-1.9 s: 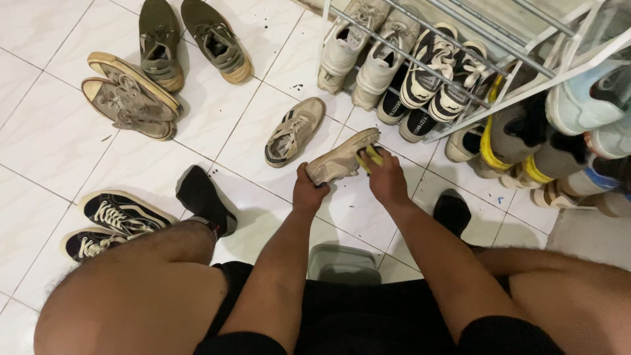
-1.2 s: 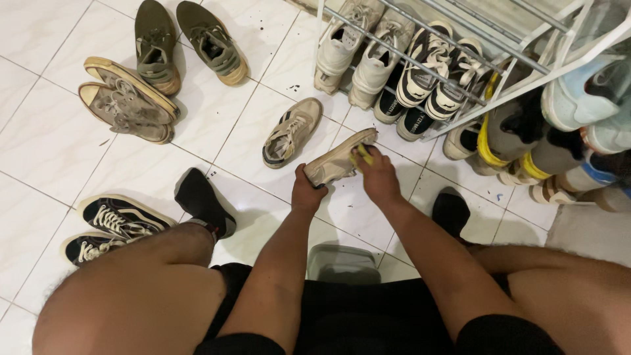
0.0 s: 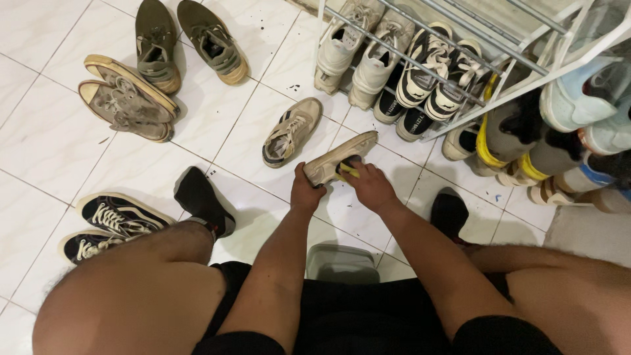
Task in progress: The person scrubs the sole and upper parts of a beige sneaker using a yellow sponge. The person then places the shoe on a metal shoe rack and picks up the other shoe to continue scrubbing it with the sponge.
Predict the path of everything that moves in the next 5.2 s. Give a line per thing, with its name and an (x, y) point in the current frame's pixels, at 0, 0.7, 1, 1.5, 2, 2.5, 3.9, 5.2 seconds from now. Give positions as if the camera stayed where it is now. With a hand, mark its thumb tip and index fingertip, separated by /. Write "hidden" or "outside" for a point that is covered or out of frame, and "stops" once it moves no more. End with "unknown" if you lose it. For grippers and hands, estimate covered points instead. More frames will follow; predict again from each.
yellow and dark scrubbing sponge brush: (349, 168) (362, 150) (336, 158) (348, 151) (370, 147) (358, 151) (379, 159) (357, 158)
right hand: (357, 183)/(339, 171) (368, 165)/(353, 148) (345, 175)/(328, 162) (356, 168)/(337, 153) (372, 165)/(359, 146) (362, 167)/(345, 152) (384, 173)/(372, 155) (357, 173)/(352, 157)

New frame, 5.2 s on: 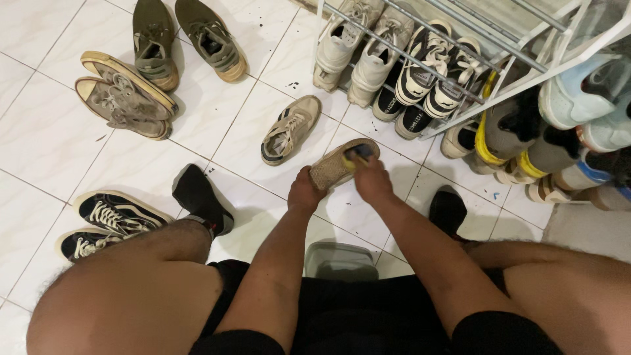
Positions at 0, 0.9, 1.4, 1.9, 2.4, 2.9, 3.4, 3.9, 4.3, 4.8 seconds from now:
yellow and dark scrubbing sponge brush: (357, 156) (343, 159) (350, 158) (320, 175) (348, 153) (351, 155) (360, 152) (354, 148) (341, 163) (357, 149)
right hand: (357, 171)/(352, 154) (347, 176)/(337, 162) (356, 173)/(349, 155) (330, 196)/(318, 179) (353, 168)/(346, 151) (356, 173)/(350, 156) (359, 170)/(357, 154) (355, 164)/(359, 146) (344, 182)/(339, 167) (359, 164)/(362, 145)

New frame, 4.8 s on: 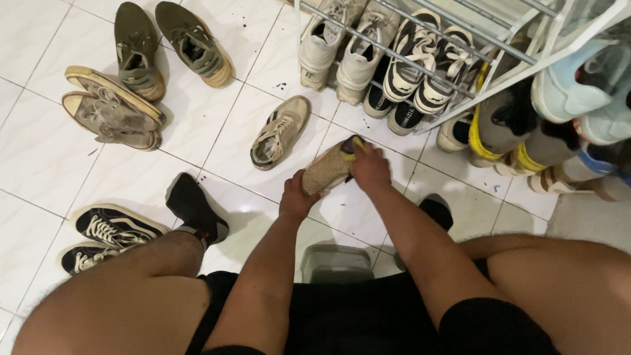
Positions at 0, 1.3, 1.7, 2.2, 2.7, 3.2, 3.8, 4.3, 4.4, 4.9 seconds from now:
yellow and dark scrubbing sponge brush: (352, 148) (332, 162) (341, 162) (320, 183) (353, 164) (336, 172) (318, 181) (358, 154) (346, 157) (338, 157)
right hand: (355, 164)/(357, 144) (333, 178)/(327, 166) (345, 179)/(339, 166) (327, 201)/(316, 175) (358, 183)/(357, 158) (346, 186)/(334, 166) (328, 199)/(314, 178) (362, 171)/(360, 148) (350, 176)/(344, 154) (340, 173)/(336, 153)

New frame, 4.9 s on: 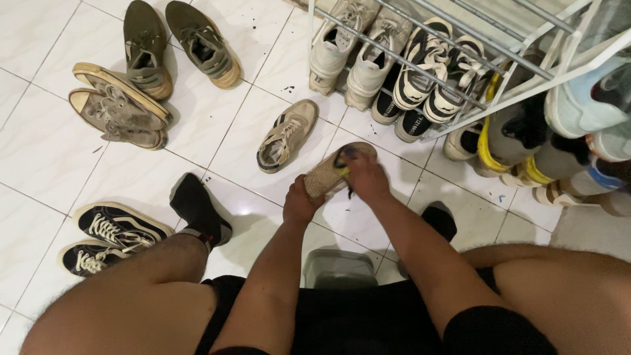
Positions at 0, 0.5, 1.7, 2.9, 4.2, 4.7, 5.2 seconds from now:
yellow and dark scrubbing sponge brush: (345, 160) (330, 166) (353, 158) (334, 193) (320, 180) (348, 154) (346, 154)
left hand: (325, 199)/(303, 175) (326, 199)/(306, 176) (327, 200)/(306, 179) (302, 199)/(304, 182) (329, 201)/(306, 183) stops
right hand: (347, 176)/(343, 155) (335, 180)/(322, 166) (359, 174)/(347, 155) (351, 214)/(326, 191) (330, 193)/(318, 179) (354, 168)/(344, 152) (352, 168)/(342, 151)

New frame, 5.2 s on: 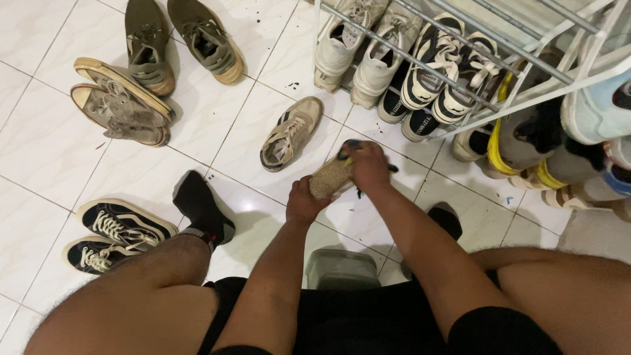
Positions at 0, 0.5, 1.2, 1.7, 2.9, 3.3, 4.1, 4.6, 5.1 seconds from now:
beige sneaker: (339, 172) (345, 168) stops
yellow and dark scrubbing sponge brush: (349, 152) (335, 163) (330, 185) (355, 172) (363, 162) (328, 179) (319, 184) (348, 161) (363, 160)
right hand: (356, 166)/(345, 149) (334, 178)/(330, 163) (339, 199)/(327, 185) (362, 192)/(349, 172) (370, 175)/(357, 160) (337, 192)/(323, 178) (331, 195)/(316, 186) (354, 174)/(341, 159) (370, 173)/(357, 157)

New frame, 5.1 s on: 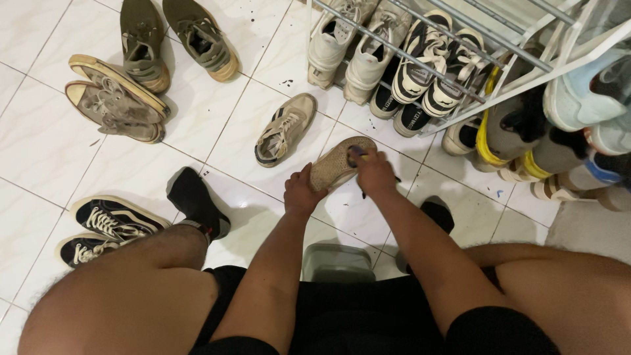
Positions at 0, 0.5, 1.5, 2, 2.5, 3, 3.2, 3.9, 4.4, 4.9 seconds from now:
yellow and dark scrubbing sponge brush: (356, 156) (349, 163) (354, 145) (364, 148) (335, 171) (343, 170) (332, 177) (328, 182) (331, 178) (358, 161)
right hand: (364, 169)/(350, 154) (358, 177)/(344, 161) (356, 154)/(349, 139) (366, 159)/(361, 145) (343, 181)/(330, 169) (347, 179)/(338, 167) (342, 188)/(326, 175) (338, 190)/(322, 181) (334, 186)/(325, 178) (361, 171)/(350, 158)

